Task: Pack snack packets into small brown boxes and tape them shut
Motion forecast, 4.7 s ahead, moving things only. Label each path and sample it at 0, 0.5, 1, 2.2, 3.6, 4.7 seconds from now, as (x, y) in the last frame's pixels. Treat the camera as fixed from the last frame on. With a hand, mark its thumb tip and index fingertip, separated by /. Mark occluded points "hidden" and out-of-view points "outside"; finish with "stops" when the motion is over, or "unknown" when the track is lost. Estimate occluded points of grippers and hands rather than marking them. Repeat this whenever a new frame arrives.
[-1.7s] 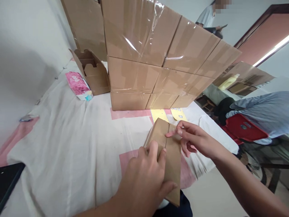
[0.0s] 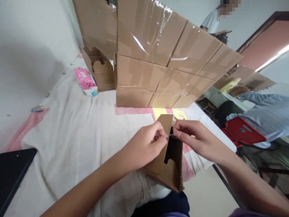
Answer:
small brown cardboard box: (166, 157) (165, 153) (168, 152) (168, 146) (172, 149) (175, 150)
strip of clear tape: (171, 136) (162, 126) (162, 128) (168, 132) (178, 130) (181, 133)
left hand: (163, 137)/(164, 140) (159, 128)/(156, 133) (156, 127)/(153, 131) (164, 124)/(159, 130) (174, 129)/(172, 129) (179, 132)/(173, 133)
right hand: (173, 131)/(179, 140) (171, 128)/(168, 123) (171, 126)/(165, 115) (180, 131)/(176, 131) (178, 131)/(180, 123) (180, 130)/(181, 123)

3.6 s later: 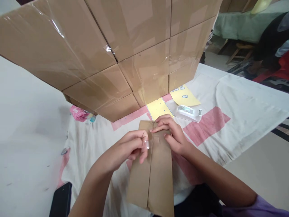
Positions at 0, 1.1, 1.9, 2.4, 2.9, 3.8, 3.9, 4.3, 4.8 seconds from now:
strip of clear tape: (152, 143) (170, 137) (173, 134) (173, 135) (175, 135) (179, 134) (178, 134) (173, 135) (166, 135)
left hand: (145, 144)/(142, 146) (159, 141)/(149, 148) (161, 138)/(147, 142) (162, 140)/(149, 142) (162, 140)/(150, 143) (161, 140)/(150, 143) (161, 140)/(149, 143) (157, 136)/(147, 143) (152, 136)/(146, 145)

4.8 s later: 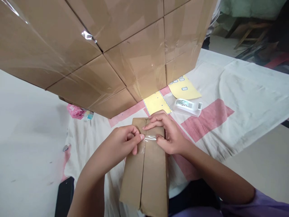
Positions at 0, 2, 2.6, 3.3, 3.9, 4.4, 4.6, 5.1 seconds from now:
small brown cardboard box: (145, 168) (148, 156) (146, 159) (151, 181) (162, 197) (144, 183) (143, 180) (143, 181)
strip of clear tape: (150, 139) (144, 191) stops
small blue-edged white label: hidden hidden (186, 87) (178, 120) (195, 146) (178, 129) (177, 129) (176, 129)
left hand: (144, 135)/(138, 144) (125, 136)/(136, 132) (124, 133)/(135, 129) (143, 194)/(137, 173) (159, 182)/(164, 179) (158, 170)/(162, 169) (162, 171)/(164, 169) (177, 181)/(164, 164)
right hand: (158, 139)/(150, 127) (189, 184)/(169, 132) (182, 87)/(184, 84) (180, 121)/(183, 109) (198, 158)/(199, 130) (174, 145)/(192, 117) (174, 145)/(190, 118) (173, 144)/(187, 118)

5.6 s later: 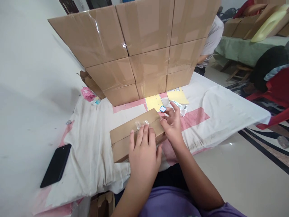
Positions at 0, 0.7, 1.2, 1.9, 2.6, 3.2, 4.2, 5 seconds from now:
small brown cardboard box: (135, 134) (136, 135) (136, 132) (132, 127) stops
small blue-edged white label: (163, 109) (163, 109) (160, 112) (154, 148) (144, 155) (141, 160) (137, 154) (136, 154)
left hand: (158, 143)/(153, 129) (163, 142)/(152, 127) (146, 139)/(149, 126) (142, 138)/(141, 126) (138, 155)/(140, 161) (138, 161)/(139, 166) (130, 152)/(132, 158) (133, 153)/(134, 159)
right hand: (161, 119)/(170, 103) (160, 119)/(169, 103) (160, 121)/(165, 107) (153, 150)/(159, 138) (145, 158)/(150, 138) (143, 163)/(143, 139) (141, 158)/(141, 146) (137, 158)/(139, 144)

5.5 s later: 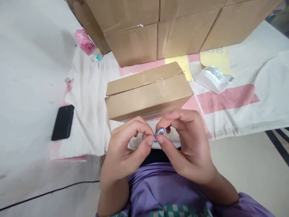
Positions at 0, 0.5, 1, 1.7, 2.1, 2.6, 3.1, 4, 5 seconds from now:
small brown cardboard box: (148, 92) (148, 92) (148, 92) (148, 92) (148, 92) (148, 92) (148, 92) (146, 99) (264, 18)
small blue-edged white label: (159, 134) (150, 130) (154, 126) (207, 87) (188, 92) (179, 106) (178, 106) (176, 108) hidden
small blue-edged white label: hidden hidden hidden hidden (111, 91) (118, 94) (118, 94) (182, 58) (175, 66)
left hand: (153, 137)/(152, 140) (146, 132)/(146, 137) (149, 127)/(150, 132) unknown
right hand: (159, 139)/(166, 119) (151, 138)/(148, 130) (157, 129)/(154, 129) (214, 87)/(210, 89) (192, 91)/(191, 90) (181, 103)/(181, 105) (180, 102)/(176, 93) (179, 103)/(179, 98) unknown

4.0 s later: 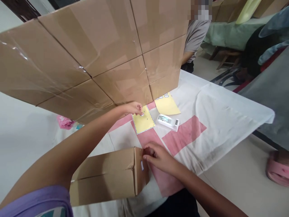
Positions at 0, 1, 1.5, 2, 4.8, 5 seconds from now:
small brown cardboard box: (108, 175) (165, 95) (186, 66) hidden hidden hidden
open brown box with tabbed flaps: (59, 113) (59, 113) (59, 113) (59, 113) hidden (113, 149)
pink wet wipes packet: (68, 123) (68, 123) (68, 123) (65, 118) hidden outside
small blue-edged white label: (141, 111) (139, 117) stops
left hand: (144, 113)/(142, 112) (106, 127)/(104, 129) (84, 150)/(83, 153) (69, 118)/(62, 117) unknown

